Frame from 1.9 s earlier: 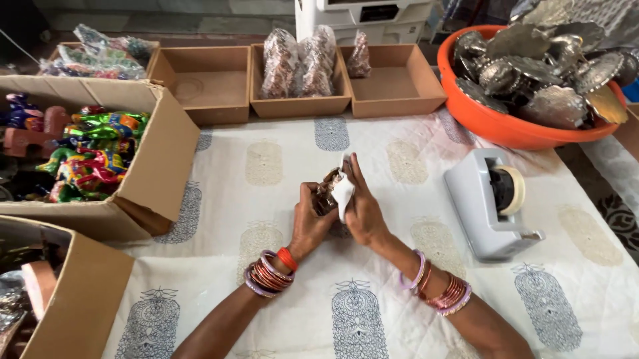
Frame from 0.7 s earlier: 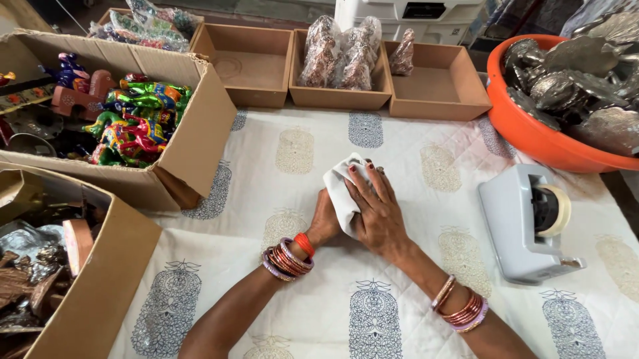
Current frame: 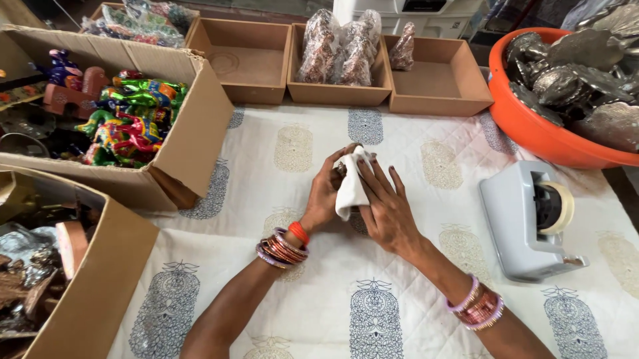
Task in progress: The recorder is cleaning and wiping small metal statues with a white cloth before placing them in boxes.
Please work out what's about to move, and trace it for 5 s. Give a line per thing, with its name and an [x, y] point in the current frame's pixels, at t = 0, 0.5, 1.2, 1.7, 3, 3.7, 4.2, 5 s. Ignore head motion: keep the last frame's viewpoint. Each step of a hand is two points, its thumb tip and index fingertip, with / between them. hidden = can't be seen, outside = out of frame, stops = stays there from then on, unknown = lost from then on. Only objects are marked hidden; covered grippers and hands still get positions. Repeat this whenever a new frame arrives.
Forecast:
small metal statue: [349, 181] [357, 183] [349, 179] [356, 186] [347, 186] [347, 187] [344, 183] [360, 206]
white cloth: [350, 185] [426, 178] [354, 201] [367, 225] [365, 233] [367, 200] [362, 204] [364, 193]
left hand: [363, 187]/[346, 147] [357, 186]/[349, 164] [331, 172]/[354, 177] [348, 184]/[344, 181] [344, 186]/[336, 184] [356, 193]/[339, 184] [357, 190]/[333, 166] [355, 191]/[363, 179]
right hand: [362, 204]/[359, 172] [442, 186]/[425, 176] [350, 229]/[358, 193] [382, 218]/[376, 209] [381, 238]/[371, 206] [374, 205]/[375, 183] [355, 207]/[377, 176] [363, 201]/[369, 184]

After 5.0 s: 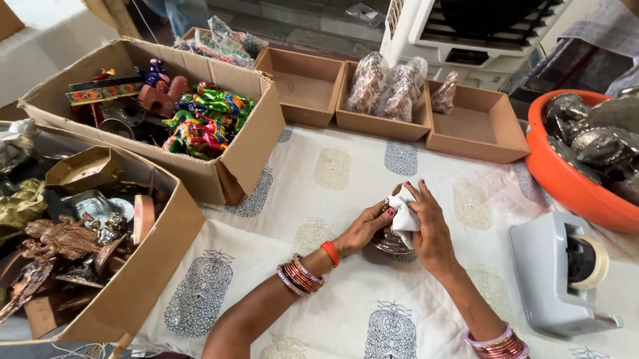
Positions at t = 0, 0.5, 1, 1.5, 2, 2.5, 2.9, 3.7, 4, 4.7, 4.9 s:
small metal statue: [394, 227] [389, 217] [387, 215] [390, 229] [402, 227] [401, 231] [402, 221] [402, 221] [398, 227] [392, 227] [380, 216]
white cloth: [402, 214] [392, 212] [393, 217] [405, 235] [385, 249] [390, 252] [387, 243] [389, 240] [399, 242] [401, 250] [386, 250]
left hand: [392, 212]/[401, 203] [379, 199]/[390, 206] [371, 195]/[384, 213] [385, 197]/[400, 206] [390, 229]/[390, 208] [389, 209]/[404, 220] [382, 222]/[385, 203] [378, 206]/[386, 224] [379, 207]/[386, 224] [402, 224]/[395, 214] [379, 204]/[383, 207]
right hand: [400, 222]/[409, 206] [404, 225]/[393, 206] [410, 228]/[397, 214] [421, 245]/[412, 228] [393, 261]/[380, 250] [398, 257]/[388, 245] [398, 246]/[389, 233] [395, 250]/[389, 234] [399, 248]/[393, 233] [407, 246]/[410, 231] [404, 254]/[398, 230]

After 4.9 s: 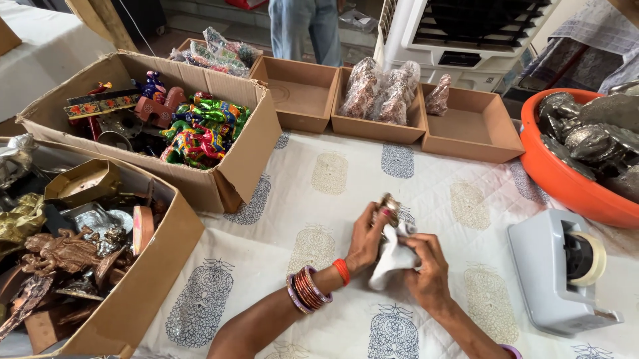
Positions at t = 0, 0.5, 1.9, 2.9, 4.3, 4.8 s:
small metal statue: [386, 223] [402, 240] [404, 234] [393, 222] [398, 240] [395, 224]
white cloth: [393, 257] [413, 265] [422, 256] [390, 258] [383, 240] [394, 249]
left hand: [385, 211]/[389, 214] [402, 231]/[398, 231] [407, 235]/[403, 225] [393, 216]/[395, 209] [384, 222]/[403, 215] [371, 198]/[394, 211]
right hand: [412, 261]/[404, 237] [414, 248]/[423, 236] [422, 256]/[418, 237] [407, 261]/[402, 243] [388, 234]/[382, 223] [414, 264]/[398, 245]

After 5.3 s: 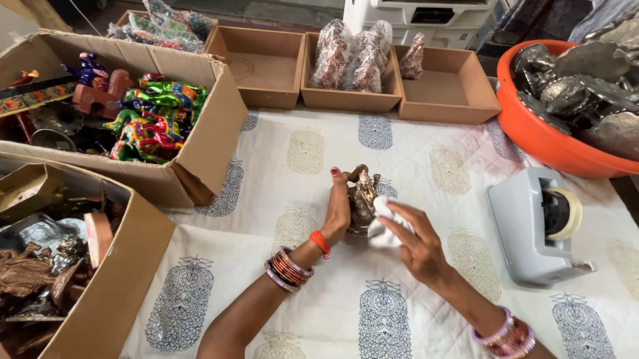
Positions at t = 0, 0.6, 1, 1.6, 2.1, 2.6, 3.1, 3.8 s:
white cloth: [384, 223] [375, 209] [374, 209] [376, 204] [378, 210] [383, 201] [368, 225] [357, 214]
left hand: [333, 172]/[357, 172] [343, 168]/[349, 165] [346, 170]/[334, 171] [346, 176]/[330, 173] [358, 176]/[330, 180] [361, 183]/[352, 177] [353, 181]/[354, 171] [344, 181]/[358, 196]
right hand: [406, 232]/[381, 222] [384, 214]/[381, 198] [374, 222]/[378, 202] [381, 211]/[387, 198] [376, 224]/[383, 198] [385, 210]/[393, 198] [382, 235]/[373, 215] [365, 211]/[355, 194]

